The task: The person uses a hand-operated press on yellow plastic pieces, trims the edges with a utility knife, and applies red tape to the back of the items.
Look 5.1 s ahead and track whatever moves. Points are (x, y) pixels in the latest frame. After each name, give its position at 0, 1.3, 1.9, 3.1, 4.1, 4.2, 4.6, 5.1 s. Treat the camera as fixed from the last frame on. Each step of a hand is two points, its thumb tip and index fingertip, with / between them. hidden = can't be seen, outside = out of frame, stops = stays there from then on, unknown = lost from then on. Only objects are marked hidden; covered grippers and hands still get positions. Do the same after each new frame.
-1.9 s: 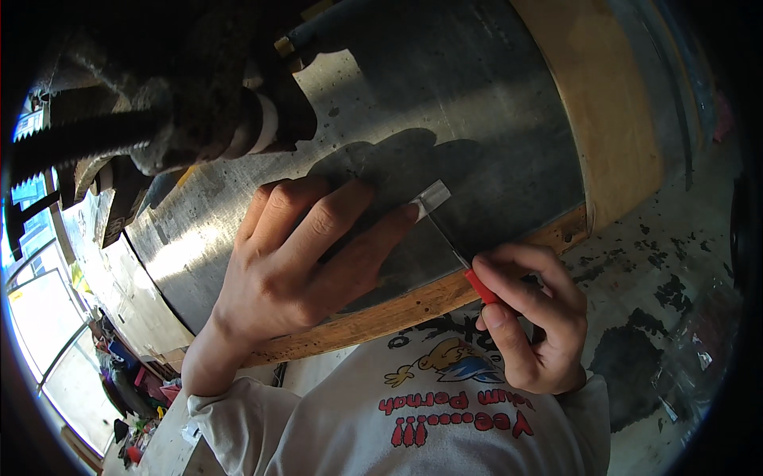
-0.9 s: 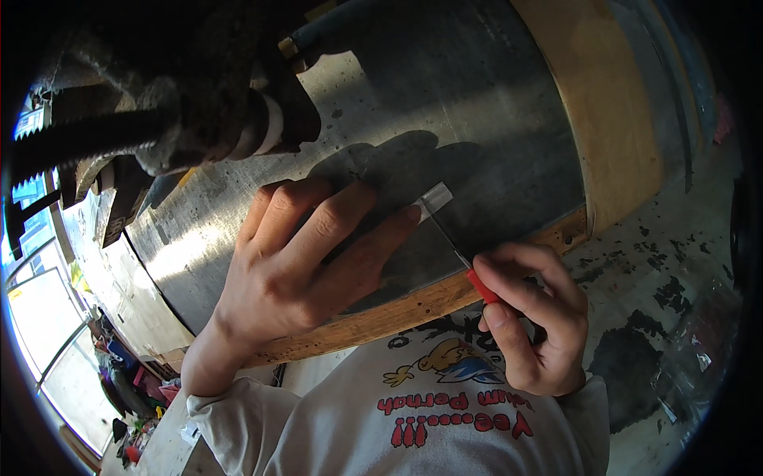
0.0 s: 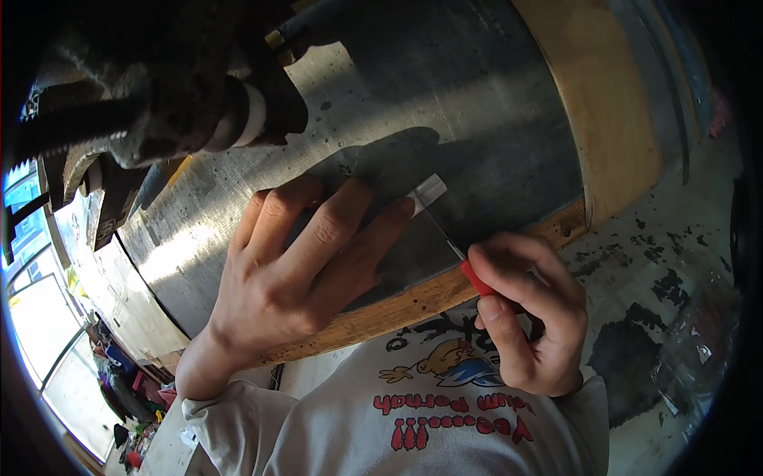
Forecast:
left hand: (354, 250)/(388, 204) (351, 249)/(397, 198) (350, 248)/(398, 198) (356, 247)/(403, 198) stops
right hand: (484, 295)/(471, 250) (487, 296)/(475, 255) (488, 305)/(479, 263) (491, 295)/(483, 250) stops

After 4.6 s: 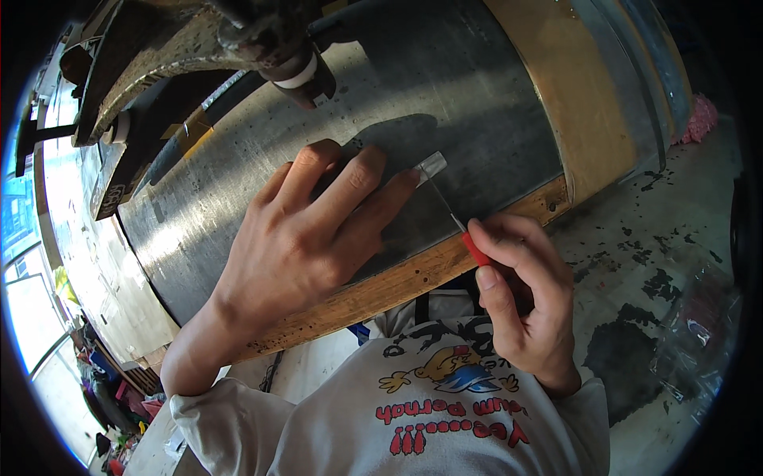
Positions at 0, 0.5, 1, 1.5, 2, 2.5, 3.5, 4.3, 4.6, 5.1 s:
red utility knife: (475, 248) (474, 245) (477, 250) (479, 256) (479, 247) (474, 236) (487, 250) (485, 243) (498, 243) (602, 78)
left hand: (353, 224)/(408, 172) (354, 219)/(407, 174) (354, 216)/(410, 171) (355, 214)/(411, 172) (356, 217)/(414, 170) (357, 220)/(416, 170) (358, 214)/(414, 169) (359, 210)/(412, 167) (362, 197)/(413, 161) (450, 145)/(445, 95)
right hand: (485, 262)/(474, 221) (487, 259)/(473, 218) (483, 270)/(475, 229) (488, 275)/(480, 234) (488, 265)/(478, 224) (485, 256)/(475, 215) (491, 271)/(482, 231) (501, 265)/(491, 225) (512, 269)/(501, 229) (608, 92)/(615, 53)

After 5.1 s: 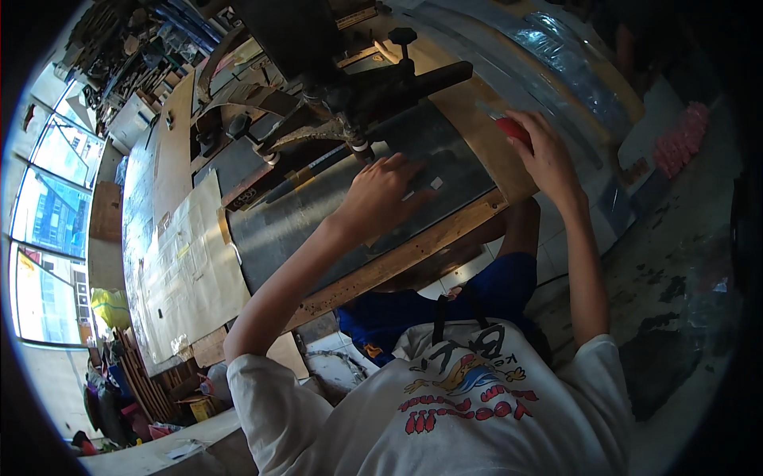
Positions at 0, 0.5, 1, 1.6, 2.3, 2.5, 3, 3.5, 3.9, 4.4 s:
clear plastic strip with yellow tape: (414, 197) (414, 197) (414, 197) (414, 197) (379, 219) (373, 222) (371, 226) (376, 196) (374, 188) (373, 204)
small clear plastic square: (436, 183) (439, 179) (436, 219) hidden hidden hidden hidden hidden hidden hidden
left hand: (428, 185)/(424, 163) (432, 184)/(426, 180) (421, 218)/(428, 210) (418, 265)/(416, 258) (341, 261)/(339, 247) (353, 253)/(354, 228) (370, 237)/(369, 224) (379, 220)/(365, 196) (383, 215)/(364, 187) (388, 225)/(382, 207)
right hand: (514, 133)/(510, 108) (464, 191)/(458, 172) (450, 226)/(441, 219) (439, 233)/(430, 220) (402, 212)/(402, 203) (403, 224)/(399, 213) (393, 238)/(386, 216) (389, 231)/(378, 197) (396, 196)/(378, 181) (388, 197)/(372, 182)

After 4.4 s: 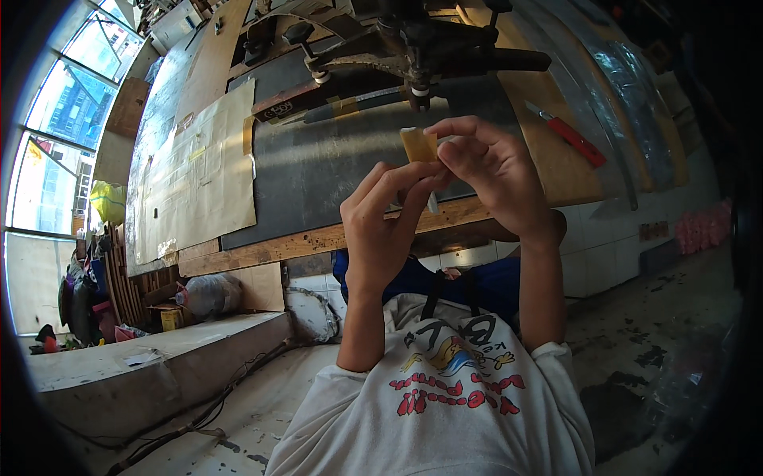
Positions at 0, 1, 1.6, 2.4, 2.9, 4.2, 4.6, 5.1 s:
clear plastic strip with yellow tape: (421, 152) (463, 129) (452, 137) (425, 137) (425, 140) (417, 135) (430, 131) (429, 143)
left hand: (428, 180)/(429, 159) (399, 148)/(392, 128) (436, 168)/(441, 142) (410, 162)/(407, 140) (410, 166)/(412, 142) (407, 149)/(413, 128) (415, 149)/(414, 138) (414, 145)/(420, 138)
right hand: (443, 149)/(427, 130) (483, 114)/(473, 116) (466, 133)/(448, 127) (432, 165)/(428, 142) (436, 159)/(436, 141) (441, 126)/(430, 118) (449, 123)/(439, 116) (448, 131)/(439, 126)

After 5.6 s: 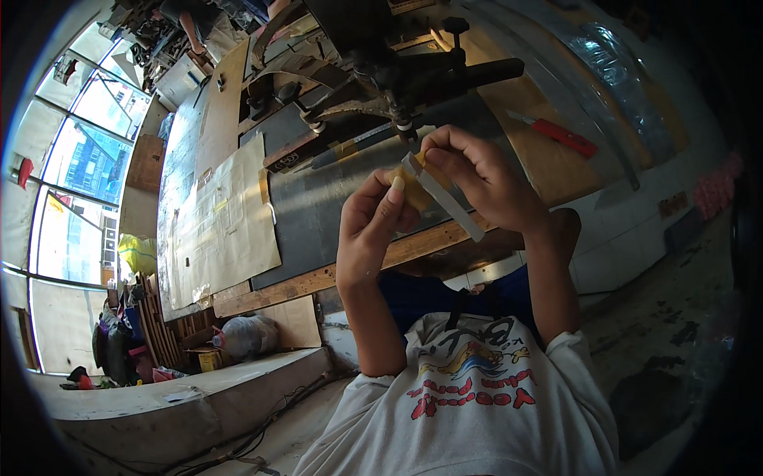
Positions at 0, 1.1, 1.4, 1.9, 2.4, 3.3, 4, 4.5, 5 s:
clear plastic strip with yellow tape: (429, 187) (466, 201) (522, 185) outside outside outside hidden hidden hidden
left hand: (393, 180)/(407, 182) (415, 206)/(435, 195) (417, 200)/(414, 187) (441, 248)/(422, 210) (441, 236)/(416, 200) (425, 244)/(406, 213) (423, 240)/(403, 208) (435, 211)/(417, 195) (544, 95)/(529, 84)
right hand: (432, 149)/(424, 151) (476, 207)/(470, 210) (531, 193)/(528, 197) outside outside outside (662, 87)/(655, 94) (706, 162)/(703, 171) (670, 200)/(666, 202)

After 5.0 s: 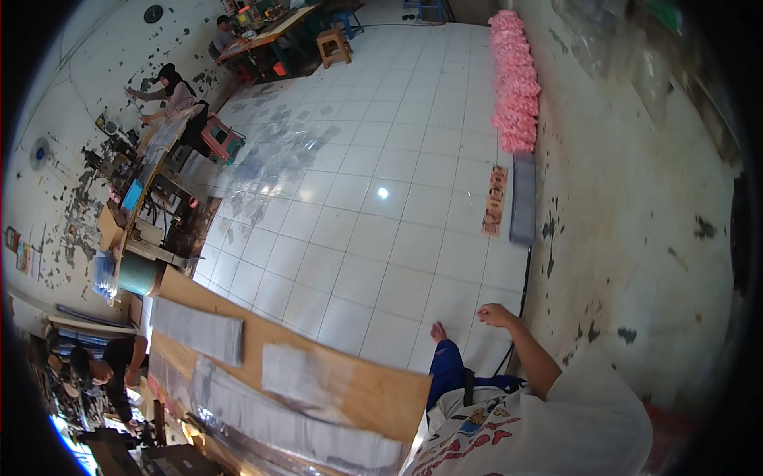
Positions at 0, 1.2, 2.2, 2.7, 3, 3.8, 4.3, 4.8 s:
left hand: (310, 475)/outside (378, 200)/(378, 202) (307, 92)/(304, 99) (301, 93)/(303, 95) (259, 84)/(260, 86) (234, 73)/(234, 75) (244, 51)/(243, 50) (246, 50)/(246, 49)
right hand: (479, 313)/(477, 311) (429, 115)/(431, 117) (364, 56)/(365, 57) (299, 48)/(299, 51) (281, 42)/(281, 44) (254, 46)/(254, 48) (266, 43)/(266, 45) (268, 44)/(267, 46)

